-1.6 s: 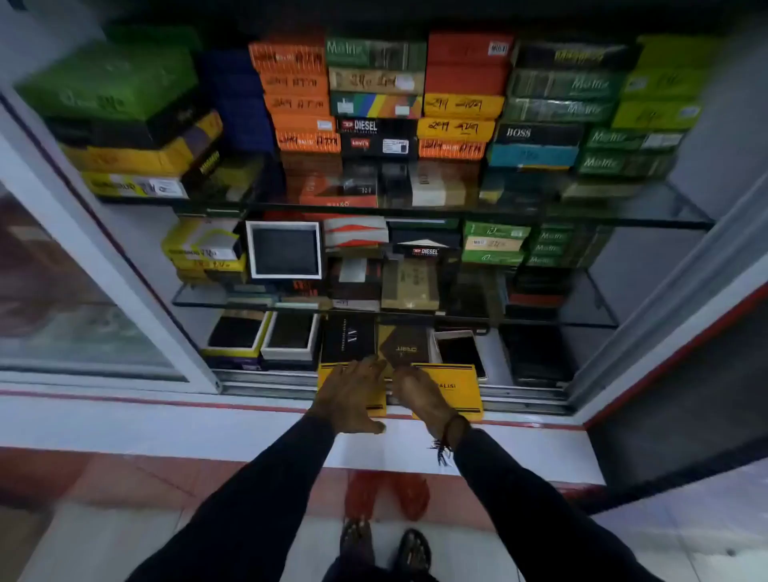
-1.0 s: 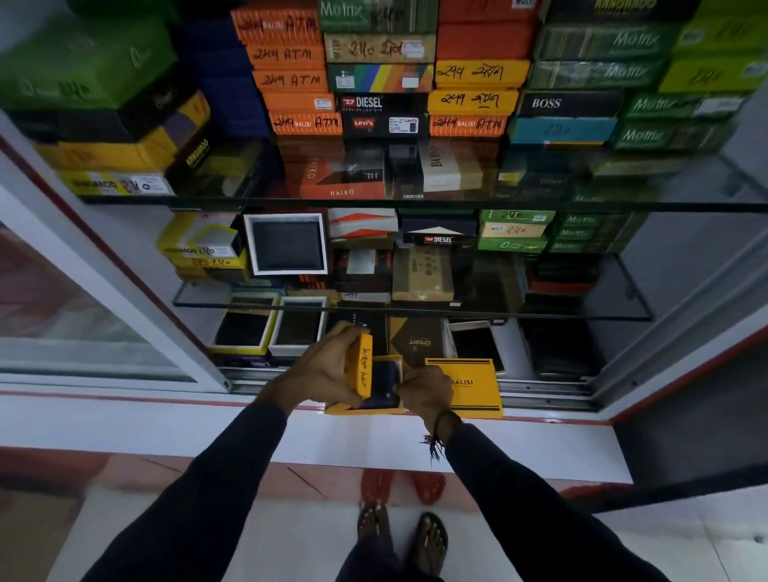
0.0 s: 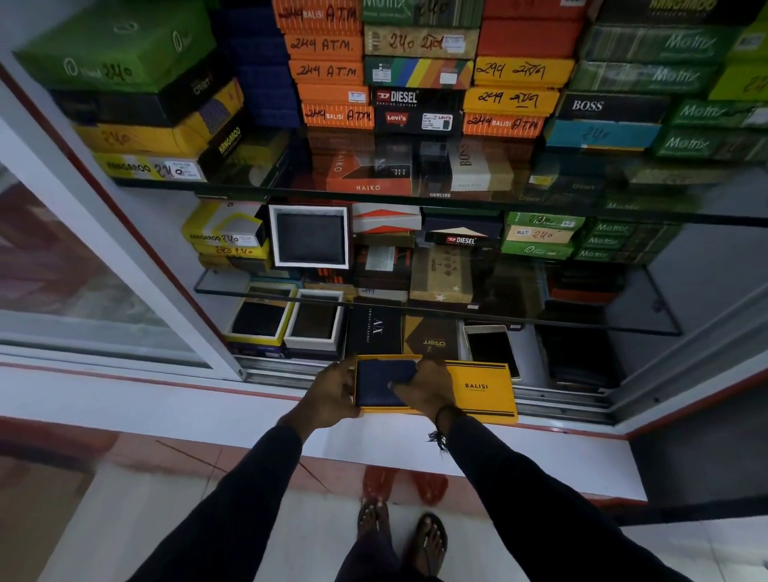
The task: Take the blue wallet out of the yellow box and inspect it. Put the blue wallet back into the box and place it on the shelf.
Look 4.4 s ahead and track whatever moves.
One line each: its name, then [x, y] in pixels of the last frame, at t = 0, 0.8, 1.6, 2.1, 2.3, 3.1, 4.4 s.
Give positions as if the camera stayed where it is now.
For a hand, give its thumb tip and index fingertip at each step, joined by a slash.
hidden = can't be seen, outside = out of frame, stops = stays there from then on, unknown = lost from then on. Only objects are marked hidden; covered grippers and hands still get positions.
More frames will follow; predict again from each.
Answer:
blue wallet: [386, 383] [405, 366] [393, 371] [410, 351] [398, 358] [410, 379] [389, 385]
left hand: [361, 417]/[366, 366] [380, 382]/[379, 349] [363, 379]/[375, 371] [397, 402]/[390, 378] [380, 404]/[378, 378] [386, 415]/[381, 350] [370, 380]/[364, 385]
right hand: [386, 386]/[404, 377] [428, 360]/[426, 358] [414, 383]/[407, 371] [382, 384]/[378, 376] [385, 380]/[380, 371] [447, 349]/[429, 360] [400, 382]/[413, 374]

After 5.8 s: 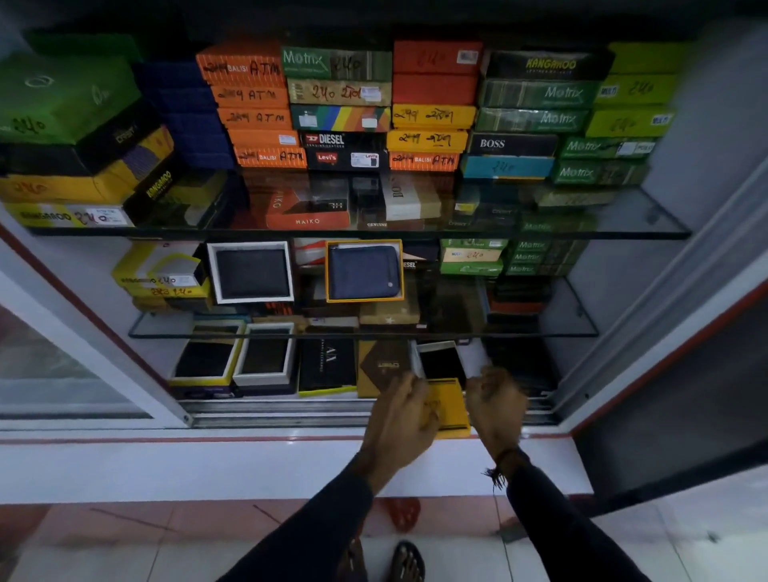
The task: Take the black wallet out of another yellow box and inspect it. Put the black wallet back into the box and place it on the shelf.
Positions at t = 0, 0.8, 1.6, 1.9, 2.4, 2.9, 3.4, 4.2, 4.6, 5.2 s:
yellow wallet box: [442, 408] [401, 405] [374, 411] [368, 409] [388, 410] stops
black wallet: hidden [401, 408] [375, 411] [368, 407] [384, 389] [378, 398] [366, 394] [382, 383] [377, 407] [395, 390]
left hand: [436, 413]/[429, 389] [361, 431]/[354, 355] [358, 456]/[354, 413] [361, 451]/[352, 411] [365, 421]/[360, 367] [350, 398]/[369, 394] [334, 390]/[367, 389] [354, 414]/[366, 416] [355, 426]/[368, 407] [377, 411]/[365, 356]
right hand: [471, 380]/[475, 378] [426, 413]/[433, 413] [387, 412]/[397, 396] [375, 391]/[387, 384] [413, 375]/[410, 378] [388, 399]/[371, 394] [382, 405]/[369, 394] [358, 411]/[346, 387] [429, 382]/[446, 362] [419, 384]/[410, 382]

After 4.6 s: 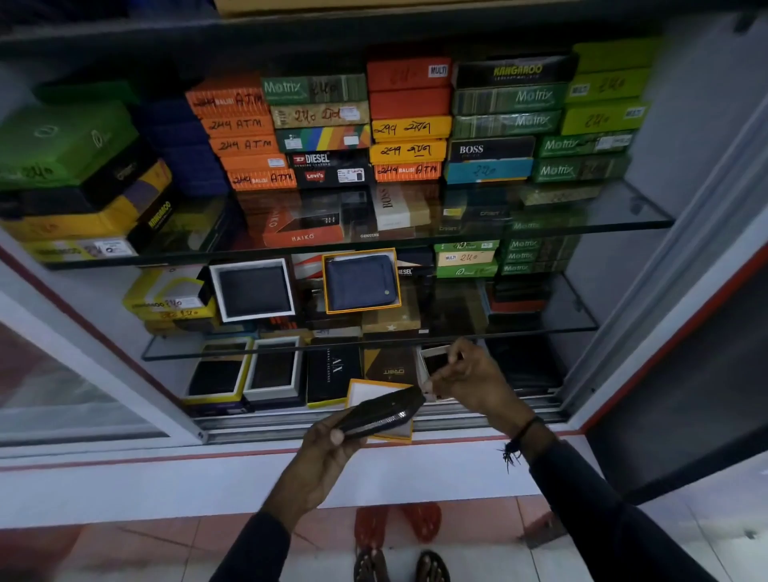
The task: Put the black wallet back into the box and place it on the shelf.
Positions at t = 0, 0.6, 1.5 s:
black wallet: [380, 413] [398, 396] [382, 413]
left hand: [359, 433]/[372, 414] [381, 417]/[367, 364] [363, 409]/[357, 409]
right hand: [430, 386]/[445, 365] [421, 388]/[413, 387] [397, 416]/[411, 399]

